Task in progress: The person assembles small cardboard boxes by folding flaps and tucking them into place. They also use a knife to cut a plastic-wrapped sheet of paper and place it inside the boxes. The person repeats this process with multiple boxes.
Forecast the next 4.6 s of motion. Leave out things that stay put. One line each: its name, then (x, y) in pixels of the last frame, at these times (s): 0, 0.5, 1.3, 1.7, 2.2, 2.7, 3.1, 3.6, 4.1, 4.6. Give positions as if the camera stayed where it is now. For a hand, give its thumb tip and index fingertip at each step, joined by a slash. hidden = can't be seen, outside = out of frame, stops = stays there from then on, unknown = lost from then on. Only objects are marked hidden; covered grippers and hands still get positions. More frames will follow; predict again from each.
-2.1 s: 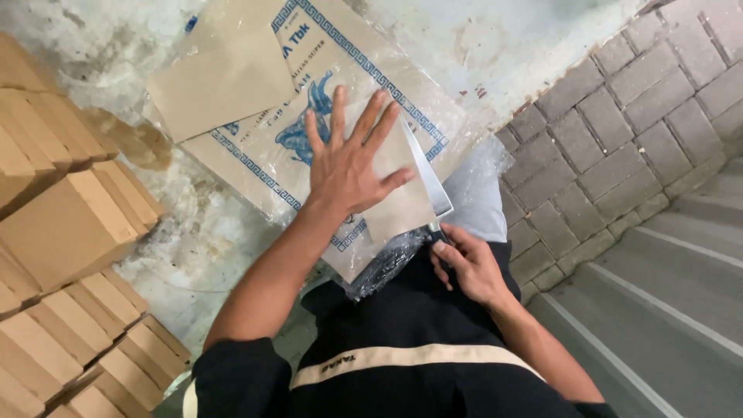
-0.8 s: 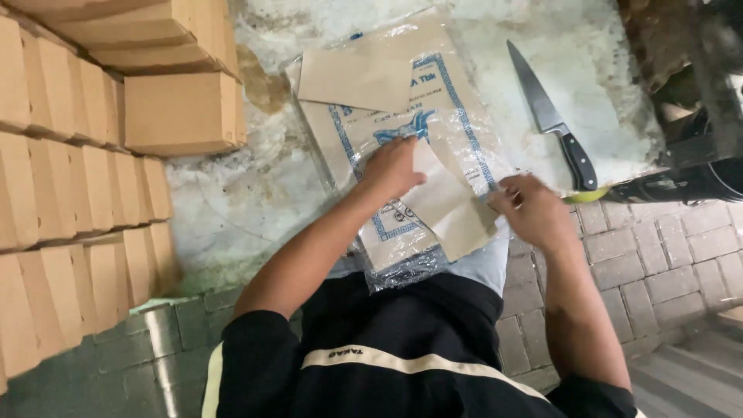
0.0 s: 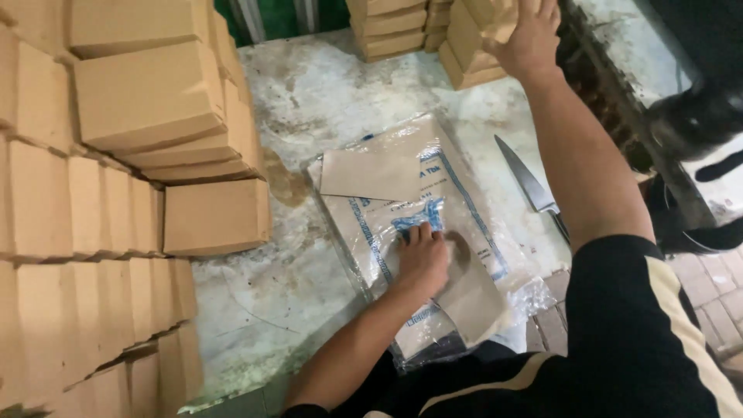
small brown cardboard box: (488, 21) (533, 55) (487, 264) (482, 242) (485, 242) (485, 239) (485, 223) (481, 234) (474, 237) (482, 236)
cut brown paper liner: (467, 290) (432, 233) (413, 198) (413, 198) (397, 192) (420, 180) (505, 270) (492, 273) (479, 273) (500, 274)
left hand: (437, 271)/(437, 236) (397, 216)/(388, 193) (475, 301)/(470, 248) (464, 158)/(457, 181) (371, 165)/(340, 141) (347, 176)/(347, 172) (440, 254)/(436, 244) (451, 271)/(448, 260) (433, 286)/(427, 266) (446, 206)/(439, 190)
right hand: (483, 43)/outside (516, 107)/(536, 75) (502, 301)/(523, 270) (511, 304)/(518, 277) (512, 305)/(520, 279) (523, 300)/(525, 275) (530, 286)/(554, 258) (513, 277)/(511, 275) (505, 283)/(506, 279) (502, 302)/(542, 270)

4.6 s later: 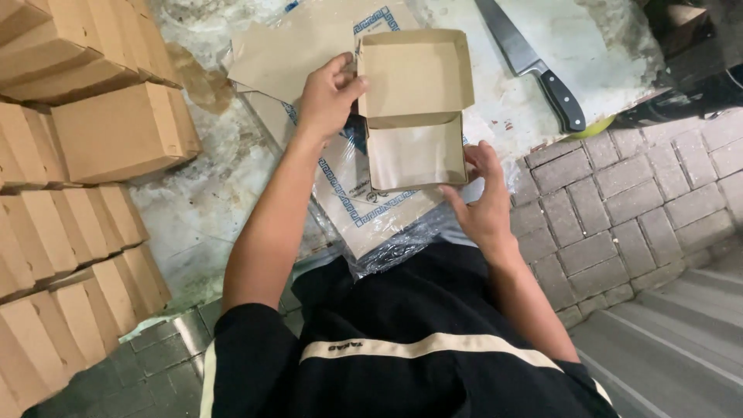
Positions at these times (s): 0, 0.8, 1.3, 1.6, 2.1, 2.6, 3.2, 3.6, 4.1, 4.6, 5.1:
small brown cardboard box: (414, 113) (402, 158) (196, 147) (83, 144) (92, 138) stops
small brown cardboard box: hidden hidden hidden hidden outside outside (423, 117) (418, 138) (420, 143) (429, 122) (429, 122)
cut brown paper liner: (279, 64) (279, 64) (279, 64) (279, 64) (279, 64) (279, 64) (279, 64) (279, 64) (306, 74) (315, 62) (434, 167)
left hand: (363, 79)/(358, 59) (375, 196)/(354, 152) (217, 203)/(172, 186) (136, 192)/(73, 164) (201, 178)/(147, 156) (373, 160)/(342, 110) (407, 174)/(415, 136) (368, 41)/(377, 73) (287, 82)/(226, 37) (267, 106)/(251, 104) (388, 179)/(372, 170)
right hand: (444, 188)/(483, 144) (460, 187)/(477, 155) (255, 151)/(255, 131) (186, 154)/(170, 125) outside (423, 82)/(410, 51) (454, 166)/(492, 122) (448, 182)/(465, 154) (469, 187)/(484, 159) (509, 163)/(505, 141) (499, 170)/(505, 146)

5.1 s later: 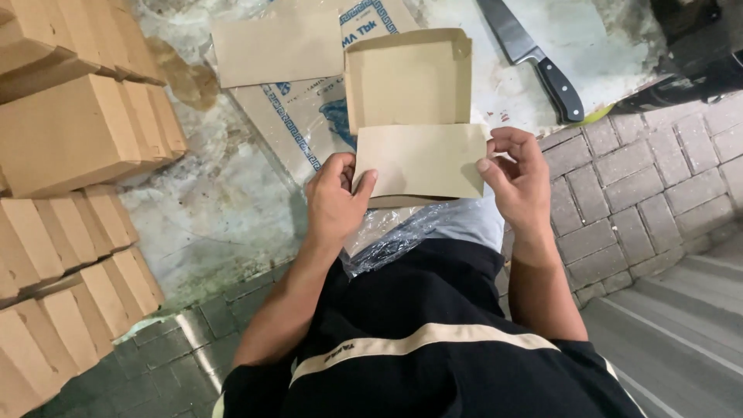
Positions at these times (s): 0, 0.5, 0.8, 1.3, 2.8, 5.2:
small brown cardboard box: (410, 102) (410, 102) (410, 102) (404, 121) (405, 161) (40, 118)
cut brown paper liner: (420, 160) (417, 178) (409, 164) (406, 168) hidden hidden
left hand: (374, 173)/(357, 165) (349, 179)/(348, 162) (343, 153)/(362, 163) (346, 206)/(372, 193) (349, 194)/(383, 173) (267, 210)/(234, 187)
right hand: (487, 163)/(493, 138) (483, 161)/(502, 143) (491, 154)/(472, 171) (447, 197)/(446, 178) (452, 191)/(483, 156) outside

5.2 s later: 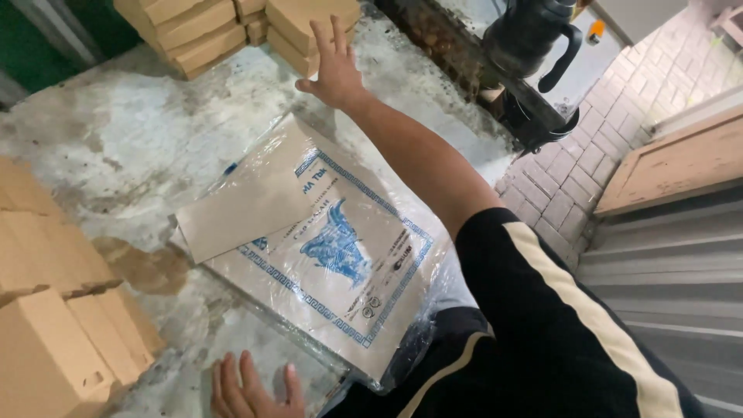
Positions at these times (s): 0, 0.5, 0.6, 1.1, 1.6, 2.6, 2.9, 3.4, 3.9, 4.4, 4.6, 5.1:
small brown cardboard box: (309, 20) (314, 9) (317, 11) (383, 213) (400, 268) (372, 246) (372, 247) (385, 264) (385, 264) (366, 241) (366, 240) (374, 241)
cut brown paper liner: (244, 211) (244, 211) (244, 211) (244, 211) (244, 211) (260, 204) (245, 219) (345, 252) (392, 270) (385, 277) (381, 274) (388, 276)
right hand: (297, 84)/(313, 22) (306, 43)/(304, 26) (322, 47)/(316, 33) (397, 256)/(397, 244) (448, 282)/(459, 247) (429, 289)/(432, 269) (427, 289)/(430, 269) (447, 262)/(447, 235) (436, 241)/(449, 227) (419, 266)/(415, 253) (419, 264)/(414, 250) (423, 277)/(411, 246)

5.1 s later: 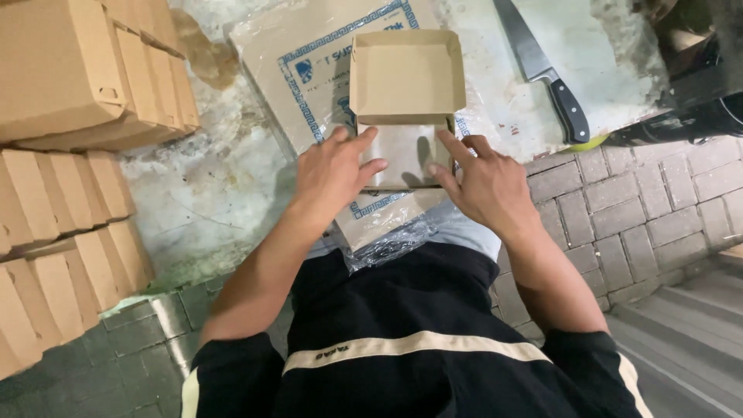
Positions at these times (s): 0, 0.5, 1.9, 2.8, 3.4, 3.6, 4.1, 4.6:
small brown cardboard box: (406, 110) (410, 105) (415, 145) (111, 70) outside outside hidden hidden
left hand: (381, 164)/(370, 133) (356, 84)/(345, 37) (356, 185)/(359, 148) (136, 146)/(79, 117) (88, 126)/(6, 87) (176, 174)/(156, 171) (396, 226)/(401, 190) (326, 239)/(333, 233)
right hand: (435, 170)/(443, 134) (435, 189)/(489, 136) (461, 188)/(489, 154) (197, 87)/(195, 47) (150, 83)/(135, 34) (325, 43)/(317, 19) (501, 135)/(512, 114) (460, 226)/(460, 222)

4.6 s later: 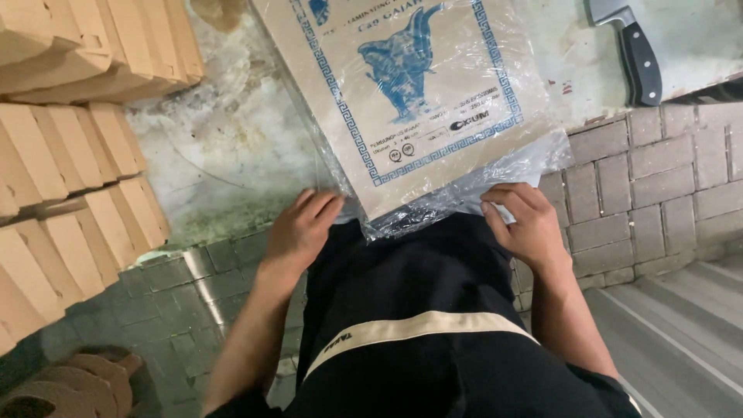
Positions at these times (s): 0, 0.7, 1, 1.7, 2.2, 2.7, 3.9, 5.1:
thin pale strip of paper: (215, 176) (215, 176) (215, 176) (252, 197) (205, 284) hidden hidden hidden
left hand: (333, 209)/(341, 202) (310, 215)/(303, 205) (249, 248)/(250, 244) (230, 209)/(237, 202) (195, 284)/(197, 281) (286, 269)/(248, 283) (402, 243)/(380, 228) (365, 233)/(362, 235)
right hand: (482, 202)/(482, 198) (458, 188)/(467, 174) (461, 189)/(466, 172) (462, 188)/(461, 172) (453, 189)/(458, 165) (453, 183)/(450, 174) (468, 173)/(482, 185) (477, 210)/(484, 219)

